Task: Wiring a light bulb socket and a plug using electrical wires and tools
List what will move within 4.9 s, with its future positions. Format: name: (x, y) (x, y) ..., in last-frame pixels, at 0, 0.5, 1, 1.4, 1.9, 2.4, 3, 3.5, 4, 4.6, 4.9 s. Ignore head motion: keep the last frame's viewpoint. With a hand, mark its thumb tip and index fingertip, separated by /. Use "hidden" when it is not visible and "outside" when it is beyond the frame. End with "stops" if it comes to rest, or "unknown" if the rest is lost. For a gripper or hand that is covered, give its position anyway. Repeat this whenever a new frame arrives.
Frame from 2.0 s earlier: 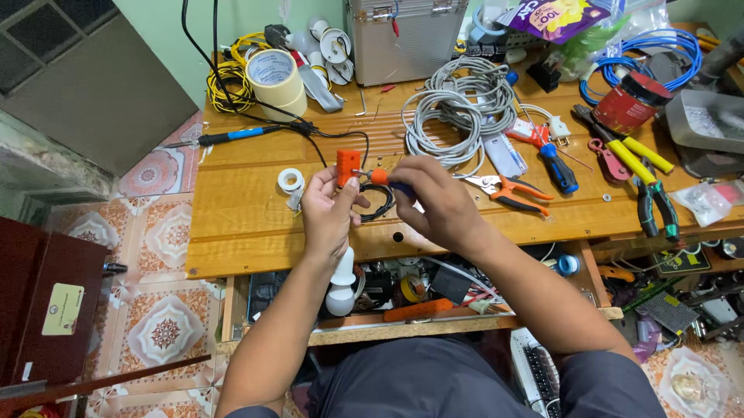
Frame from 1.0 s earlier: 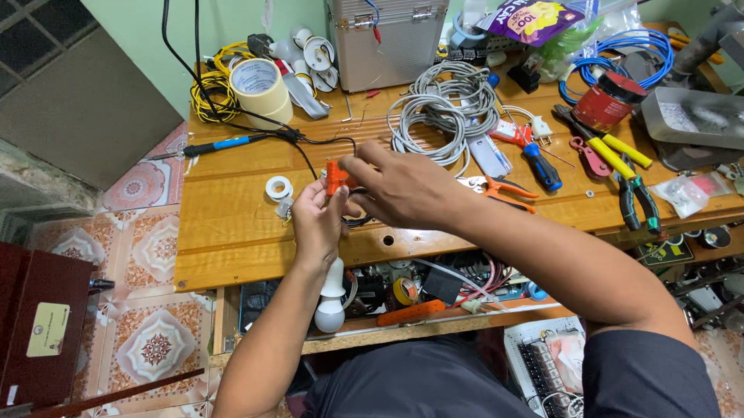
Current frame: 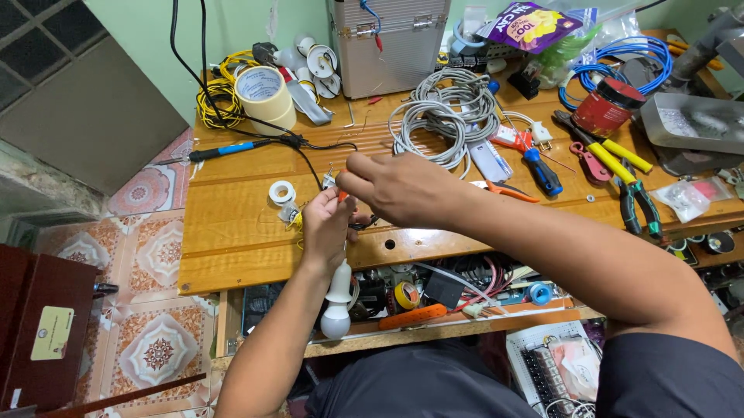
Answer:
light bulb in white socket with flexible neck and orange plug: (344, 265) (346, 265) (344, 269) (345, 271) (345, 271) (351, 268) (341, 266) (351, 266) (332, 253) stops
stubby screwdriver with orange and dark blue handle: hidden hidden hidden hidden hidden (411, 185) (442, 194) (437, 207) hidden hidden hidden
left hand: (357, 194)/(350, 187) (357, 193)/(351, 188) (362, 197)/(354, 190) (364, 201)/(357, 195) (365, 202)/(357, 193) (368, 198)/(355, 182) (338, 185)/(347, 181) (340, 184)/(342, 183) (291, 176)/(295, 169) stops
right hand: (356, 204)/(351, 182) (363, 200)/(350, 179) (371, 196)/(374, 182) (376, 198)/(382, 186) (379, 201)/(382, 191) (400, 183)/(406, 171) (443, 192)/(440, 180) (433, 213)/(434, 199) (412, 197)/(410, 181) (340, 168)/(339, 164) (333, 167)/(334, 163)

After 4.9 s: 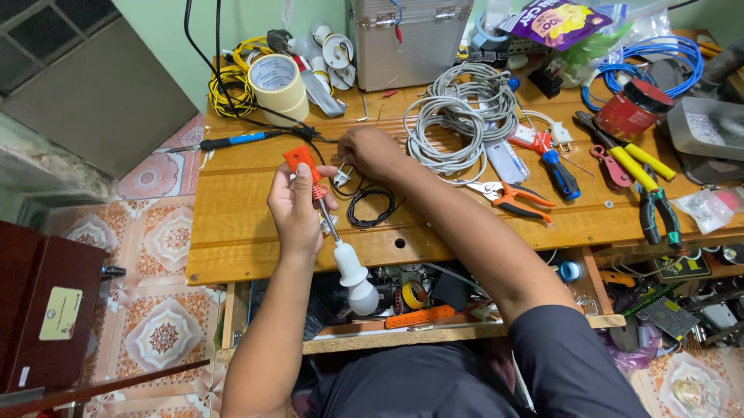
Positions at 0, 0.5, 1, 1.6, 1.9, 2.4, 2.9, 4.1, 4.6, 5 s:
light bulb in white socket with flexible neck and orange plug: (338, 243) (345, 260) (363, 271) (366, 269) (354, 273) (351, 276) (353, 265) (322, 248) (317, 243) (317, 244)
small white plug on black cord: (341, 178) (341, 178) (341, 178) (341, 178) (341, 178) (341, 178) (341, 178) (341, 178) (329, 175) (317, 171)
left hand: (303, 166)/(308, 160) (354, 186)/(345, 167) (380, 204)/(374, 180) (383, 200)/(375, 180) (389, 204)/(380, 184) (395, 206)/(390, 187) (377, 195)/(364, 175) (302, 168)/(290, 160) (289, 166)/(275, 160) (290, 166)/(277, 161)
right hand: (343, 160)/(344, 156) (358, 148)/(358, 148) (394, 190)/(386, 188) (400, 188)/(388, 183) (398, 193)/(389, 186) (400, 194)/(393, 187) (402, 185)/(398, 180) (381, 236)/(373, 205) (340, 170)/(339, 164) (339, 169)/(338, 156)

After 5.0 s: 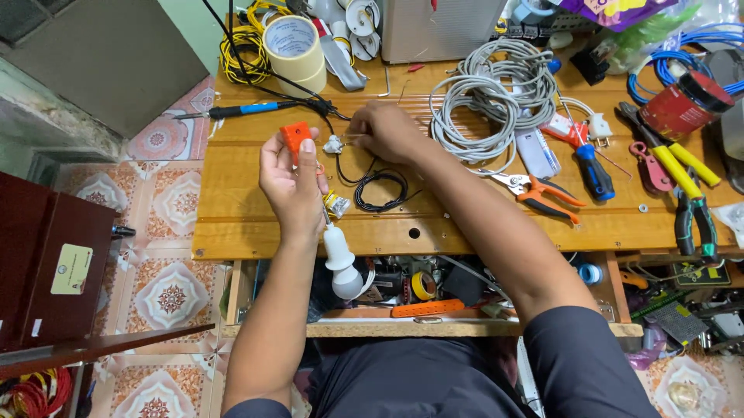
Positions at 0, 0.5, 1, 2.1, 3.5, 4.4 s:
light bulb in white socket with flexible neck and orange plug: (330, 226) (339, 235) (334, 236) (358, 253) (375, 265) (371, 259)
left hand: (307, 141)/(293, 134) (344, 153)/(323, 139) (331, 152)/(310, 141) (383, 172)/(376, 155) (412, 192)/(401, 177) (400, 184)/(391, 167)
right hand: (357, 145)/(357, 131) (359, 140)/(365, 133) (345, 139)/(348, 130) (381, 160)/(384, 157) (414, 178)/(418, 177) (457, 200)/(465, 180)

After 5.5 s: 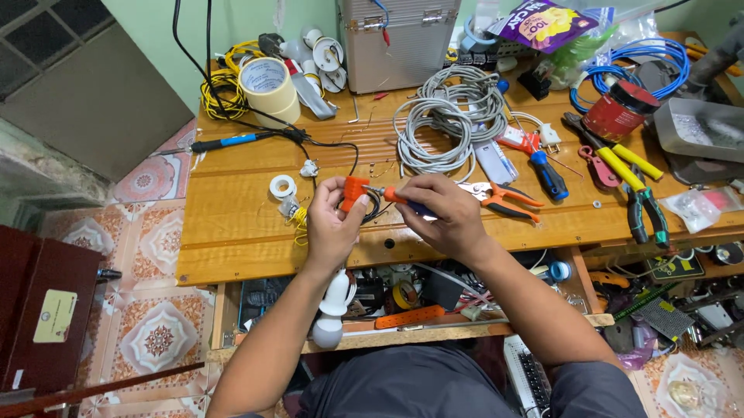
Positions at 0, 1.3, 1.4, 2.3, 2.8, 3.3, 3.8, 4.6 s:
right hand: (394, 200)/(394, 193) (392, 188)/(400, 165) (395, 195)/(399, 167) (393, 198)/(404, 171) (396, 192)/(403, 173) (397, 202)/(407, 173) (400, 195)/(404, 179) (398, 194)/(402, 189)

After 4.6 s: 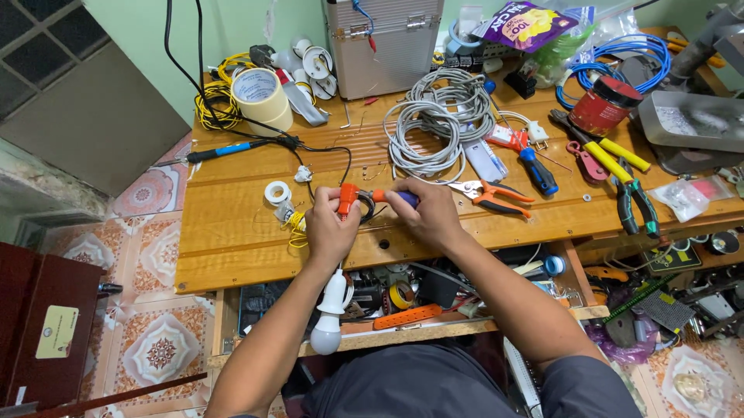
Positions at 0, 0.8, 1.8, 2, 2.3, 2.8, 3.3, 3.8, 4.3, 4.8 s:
stubby screwdriver with orange and dark blue handle: (392, 197) (379, 196) (393, 202) (396, 204) (398, 200) (501, 170) (573, 175) (570, 174) (576, 185) (576, 185)
left hand: (354, 205)/(340, 195) (355, 202)/(346, 185) (362, 206)/(351, 187) (363, 208)/(354, 189) (366, 205)/(355, 188) (355, 196)/(346, 190) (362, 194)/(362, 197) (362, 193)/(365, 191) (375, 209)/(384, 197) (392, 238)/(390, 229)
right hand: (388, 195)/(392, 190) (381, 200)/(373, 190) (382, 209)/(381, 200) (382, 210)/(372, 196) (383, 206)/(372, 193) (496, 179)/(489, 161) (569, 180)/(577, 163) (577, 173)/(581, 159) (397, 203)/(393, 170) (406, 211)/(402, 196)

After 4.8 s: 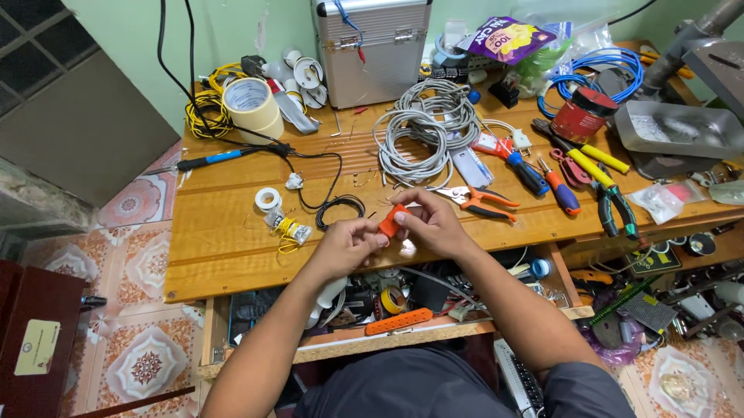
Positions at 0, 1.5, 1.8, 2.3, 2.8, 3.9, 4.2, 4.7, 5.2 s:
light bulb in white socket with flexible neck and orange plug: (337, 283) (350, 182) (351, 183) (353, 208) (356, 216) (380, 186) (387, 159) (355, 187) (341, 212)
left hand: (385, 243)/(384, 234) (367, 218)/(370, 194) (321, 194)/(325, 173) (334, 201)/(335, 188) (335, 201)/(340, 192) (337, 201)/(326, 173) (344, 205)/(327, 175) (368, 220)/(360, 187) (336, 208)/(335, 190)
right hand: (399, 217)/(395, 201) (431, 186)/(420, 181) (431, 182)/(418, 184) (423, 190)/(417, 187) (424, 201)/(421, 194) (454, 171)/(438, 180) (452, 179)/(447, 164) (421, 205)/(413, 184) (404, 214)/(394, 201)

